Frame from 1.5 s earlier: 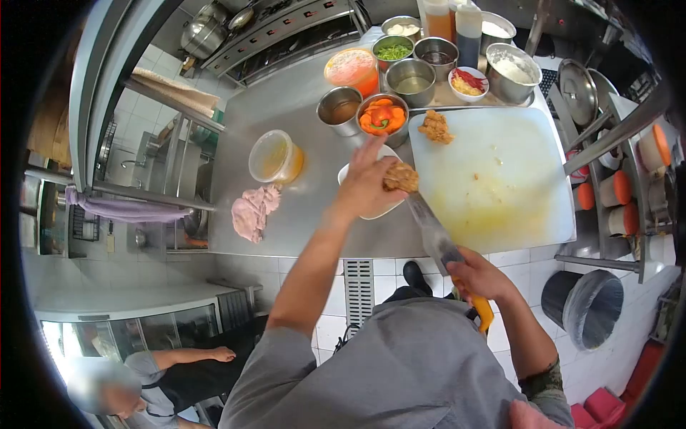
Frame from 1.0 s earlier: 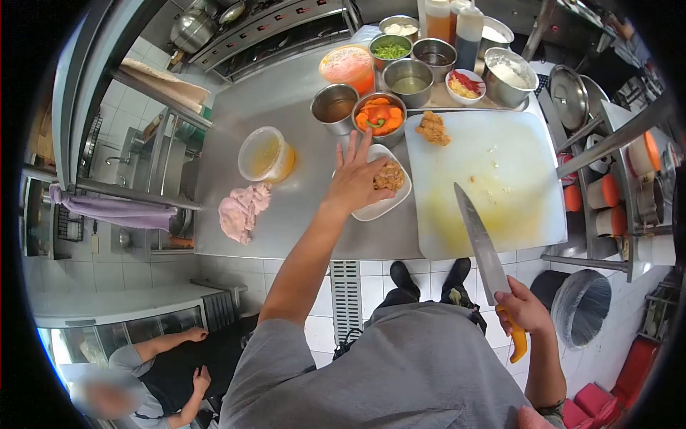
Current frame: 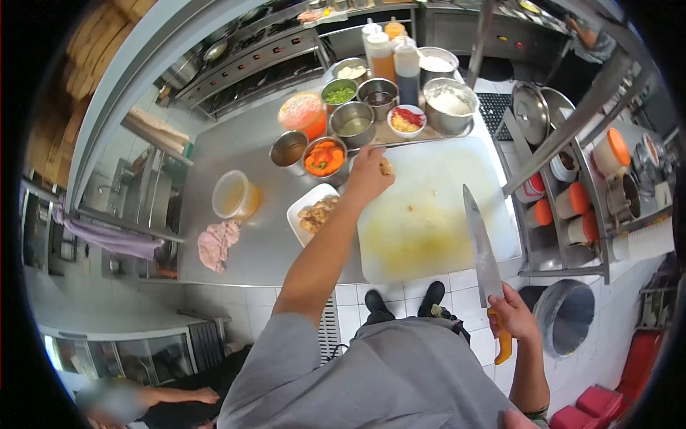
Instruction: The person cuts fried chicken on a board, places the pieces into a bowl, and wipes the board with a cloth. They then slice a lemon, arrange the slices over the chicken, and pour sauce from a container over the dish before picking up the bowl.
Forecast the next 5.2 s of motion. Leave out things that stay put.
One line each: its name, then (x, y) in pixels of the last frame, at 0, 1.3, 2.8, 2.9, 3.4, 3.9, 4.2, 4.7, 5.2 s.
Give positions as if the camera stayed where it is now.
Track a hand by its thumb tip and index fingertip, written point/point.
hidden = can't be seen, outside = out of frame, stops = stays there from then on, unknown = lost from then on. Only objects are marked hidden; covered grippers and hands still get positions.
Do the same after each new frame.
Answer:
chef's knife with yellow handle: (486, 266) (463, 272) (452, 276) (452, 277) (439, 263) (440, 244) (449, 259) (454, 260) (446, 272)
fried chicken piece: (385, 166) (417, 235) (423, 232) (423, 232) (423, 231) (416, 234) (420, 237) (417, 249) (416, 249)
left hand: (396, 179)/(383, 147) (405, 232)/(401, 223) (411, 233)/(411, 229) (411, 233)/(411, 229) (411, 234)/(412, 228) (395, 242)/(392, 234) (411, 234)/(411, 226) (413, 232)/(409, 207) (407, 238)/(407, 233)
right hand: (490, 299)/(483, 292) (482, 298)/(487, 294) (471, 311)/(478, 304) (470, 312)/(477, 305) (456, 292)/(458, 285) (457, 271)/(461, 266) (465, 287)/(472, 283) (468, 287)/(474, 284) (467, 305)/(471, 296)

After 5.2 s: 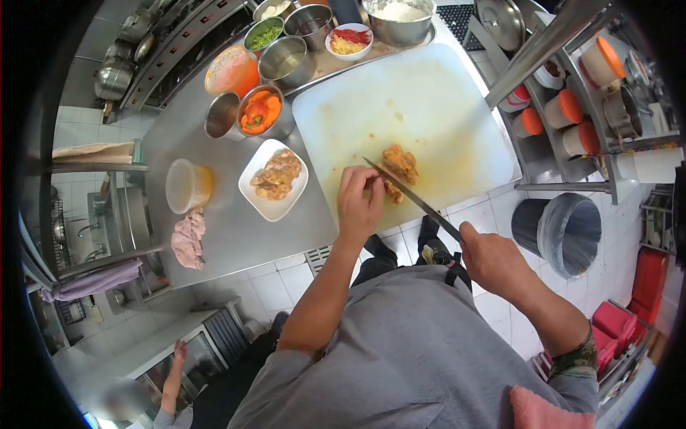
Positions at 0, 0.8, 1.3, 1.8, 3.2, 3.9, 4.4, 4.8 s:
chef's knife with yellow handle: (434, 214) (422, 207) (405, 190) (414, 185) (385, 254) (402, 254) (419, 243) (414, 239)
fried chicken piece: (391, 191) (389, 186) (387, 179) (383, 184) (363, 176) (277, 192) stops
left hand: (377, 180)/(375, 174) (377, 180)/(375, 173) (375, 178)/(374, 172) (364, 179)/(353, 164) (367, 181)/(349, 169) (281, 207)/(276, 188) (323, 194)/(324, 186) (257, 198)/(257, 182)
right hand: (468, 251)/(471, 240) (458, 244)/(458, 234) (434, 220)/(434, 209) (448, 211)/(451, 206) (386, 275)/(382, 265) (414, 287)/(409, 274) (428, 279)/(423, 268) (425, 277)/(422, 268)

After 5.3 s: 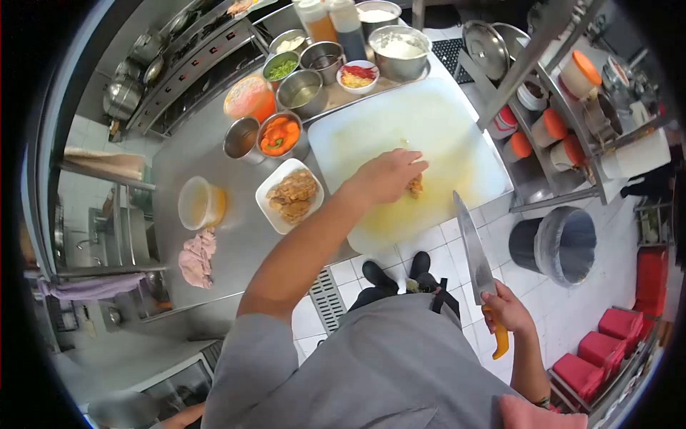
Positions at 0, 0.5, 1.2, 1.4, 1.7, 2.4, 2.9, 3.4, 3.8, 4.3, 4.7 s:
chef's knife with yellow handle: (478, 268) (432, 250) (360, 253) (339, 253) (374, 244) (425, 230) (525, 216) (575, 230) (576, 244) (557, 222) (577, 258)
pink cloth: (197, 258) (197, 258) (197, 258) (197, 258) (201, 248) (336, 251) (493, 224) (499, 213) (338, 137) (565, 214) (542, 129)
fried chicken strips: (415, 183) (382, 190) (281, 198) (286, 199) (291, 200) (291, 200) (291, 200) (291, 200) (291, 200) hidden hidden
left hand: (402, 182)/(422, 167) (371, 199)/(372, 178) (267, 206)/(262, 191) (274, 201)/(270, 190) (191, 246)/(179, 246) (329, 268)/(321, 245) (481, 223)/(490, 207) (507, 235)/(515, 228) (371, 139)/(372, 123) (568, 233)/(584, 216) (564, 144)/(568, 149)
right hand: (483, 296)/(478, 289) (445, 271)/(439, 269) (374, 284)/(370, 277) (352, 280)/(350, 275) (383, 277)/(381, 272) (436, 255)/(434, 253) (529, 248)/(523, 237) (572, 259)/(568, 248) (572, 272)/(572, 257) (561, 248)/(557, 244) (576, 289)/(567, 282)

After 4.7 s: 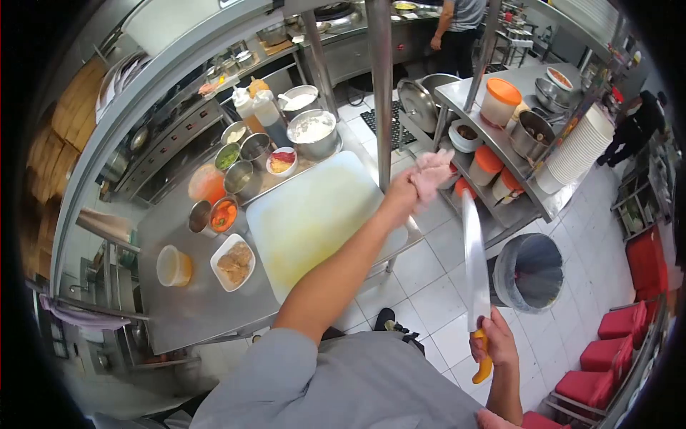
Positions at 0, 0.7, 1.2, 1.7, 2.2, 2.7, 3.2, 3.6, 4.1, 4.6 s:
chef's knife with yellow handle: (478, 287) (425, 245) (376, 247) (373, 268) (375, 274) (364, 284) (351, 286) (350, 282) (350, 282) (338, 272)
pink cloth: (431, 174) (274, 298) (200, 283) (204, 280) stops
lemon half: hidden hidden hidden (199, 312) (228, 299) (309, 261) (310, 256) stops
left hand: (436, 183)/(443, 186) (247, 320)/(252, 301) (180, 305)/(169, 296) (214, 314)/(201, 298) (243, 304)/(229, 287) (319, 275)/(307, 258) (317, 272)/(309, 261) stops
right hand: (482, 318)/(474, 313) (433, 263)/(436, 252) (392, 268)/(395, 254) (387, 292)/(386, 287) (386, 297)/(389, 301) (388, 308)/(394, 305) (384, 312)/(387, 306) (387, 306)/(387, 302) (387, 305)/(385, 298) (370, 295)/(367, 287)

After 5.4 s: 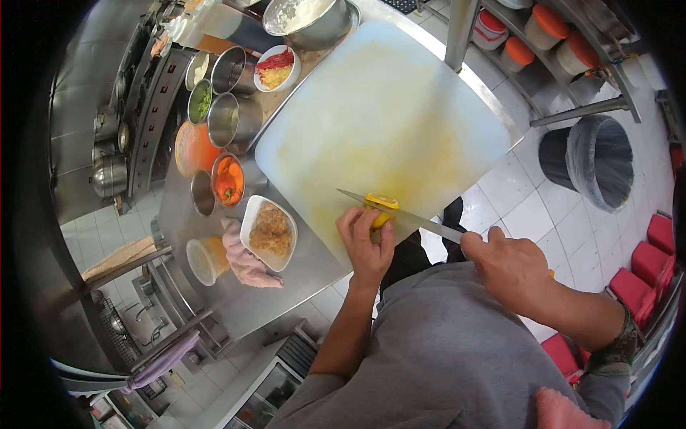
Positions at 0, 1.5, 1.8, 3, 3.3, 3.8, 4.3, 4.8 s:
chef's knife with yellow handle: (437, 230) (422, 205) (483, 201) (478, 172) (389, 128) stops
lemon half: (381, 211) (361, 206) (311, 197) stops
lemon slices: hidden (395, 182) (395, 182) (368, 193) (366, 210) (424, 210) (486, 203) (523, 200)
left hand: (386, 224)/(372, 210) (366, 213)/(347, 202) (370, 198)/(351, 177) (363, 195)/(358, 187) (360, 216)/(354, 202) (406, 205)/(415, 194) (485, 215)/(477, 184) (517, 220)/(514, 197)
right hand: (484, 259)/(477, 247) (470, 232)/(465, 222) (519, 242)/(519, 237) (522, 225)/(525, 209) (428, 154)/(425, 139) (432, 207)/(433, 203) (506, 206)/(502, 199) (546, 206)/(541, 200)

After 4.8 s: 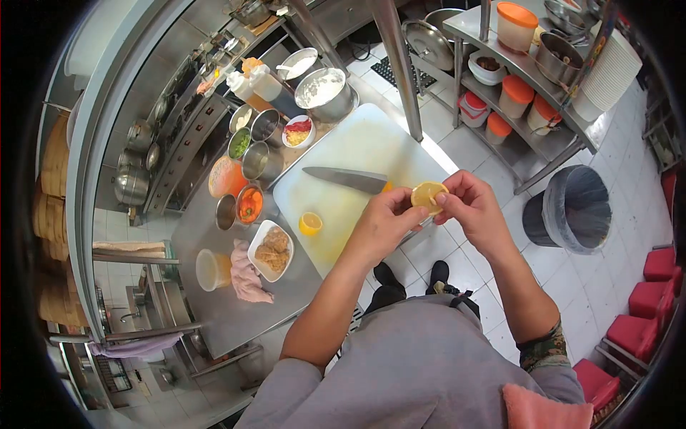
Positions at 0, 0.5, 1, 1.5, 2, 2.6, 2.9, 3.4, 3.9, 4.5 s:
chef's knife with yellow handle: (367, 181) (367, 181) (367, 181) (367, 181) (367, 181) (367, 181) (367, 181) (367, 183) (414, 214) (415, 235)
lemon slices: (429, 197) (429, 196) (434, 197) (433, 202) (441, 192) (477, 190) (506, 196) (357, 215) stops
left hand: (424, 208)/(427, 200) (420, 205)/(429, 198) (430, 211)/(433, 201) (429, 215)/(432, 206) (440, 203)/(437, 195) (438, 139)/(445, 150) (450, 207)/(448, 192) (351, 220)/(353, 216) (352, 227)/(346, 218) (354, 220)/(351, 213)
right hand: (437, 193)/(440, 195) (437, 198)/(442, 194) (443, 199)/(449, 196) (442, 203)/(448, 199) (446, 198)/(449, 192) (491, 184)/(488, 187) (510, 195)/(509, 197) (407, 200)/(399, 183) (442, 241)/(442, 230) (443, 254)/(450, 248)

